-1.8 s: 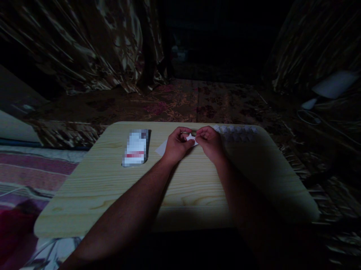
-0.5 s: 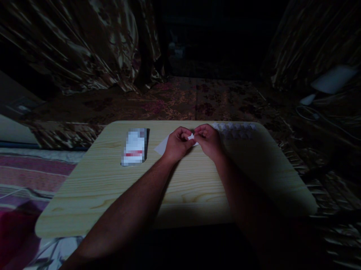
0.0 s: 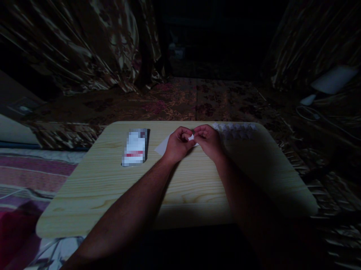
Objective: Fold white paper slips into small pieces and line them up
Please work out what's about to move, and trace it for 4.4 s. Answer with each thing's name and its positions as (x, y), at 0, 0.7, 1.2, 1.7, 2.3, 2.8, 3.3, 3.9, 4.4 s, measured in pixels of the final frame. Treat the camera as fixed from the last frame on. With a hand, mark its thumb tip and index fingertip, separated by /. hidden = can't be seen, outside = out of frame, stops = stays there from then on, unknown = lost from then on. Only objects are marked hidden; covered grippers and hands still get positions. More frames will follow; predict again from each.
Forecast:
left hand: (199, 143)/(191, 135) (196, 142)/(190, 135) (194, 141)/(189, 133) (193, 140)/(187, 133) stops

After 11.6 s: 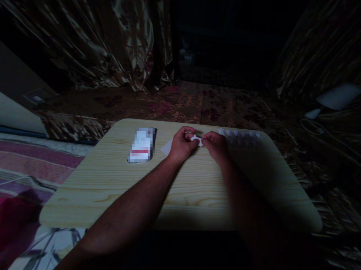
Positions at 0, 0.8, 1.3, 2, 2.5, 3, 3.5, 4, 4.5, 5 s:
left hand: (200, 141)/(195, 132) (198, 140)/(196, 132) (201, 141)/(197, 141) (200, 139)/(197, 140) (201, 141)/(197, 142) (201, 143)/(197, 144) stops

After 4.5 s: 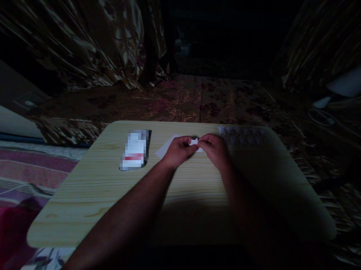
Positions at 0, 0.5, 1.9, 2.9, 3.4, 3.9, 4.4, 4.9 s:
left hand: (201, 148)/(195, 148) (201, 148)/(195, 149) (196, 142)/(191, 144) (194, 140)/(190, 144) (193, 139)/(190, 144) (194, 140)/(189, 144) (195, 142)/(192, 139) (192, 140)/(189, 131)

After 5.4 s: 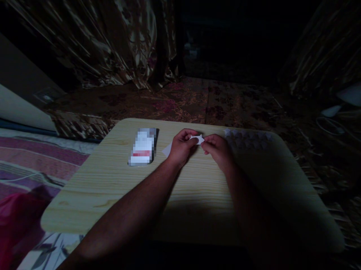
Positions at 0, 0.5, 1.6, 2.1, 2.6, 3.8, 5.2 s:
small folded white paper slip: (200, 140) (202, 142) (203, 146) (203, 147) (203, 147) (203, 146) (203, 141)
left hand: (200, 140)/(196, 134) (202, 142)/(199, 134) (203, 145)/(203, 140) (204, 144)/(202, 141) (204, 145)/(202, 141) (203, 143)/(199, 137) (205, 143)/(201, 143)

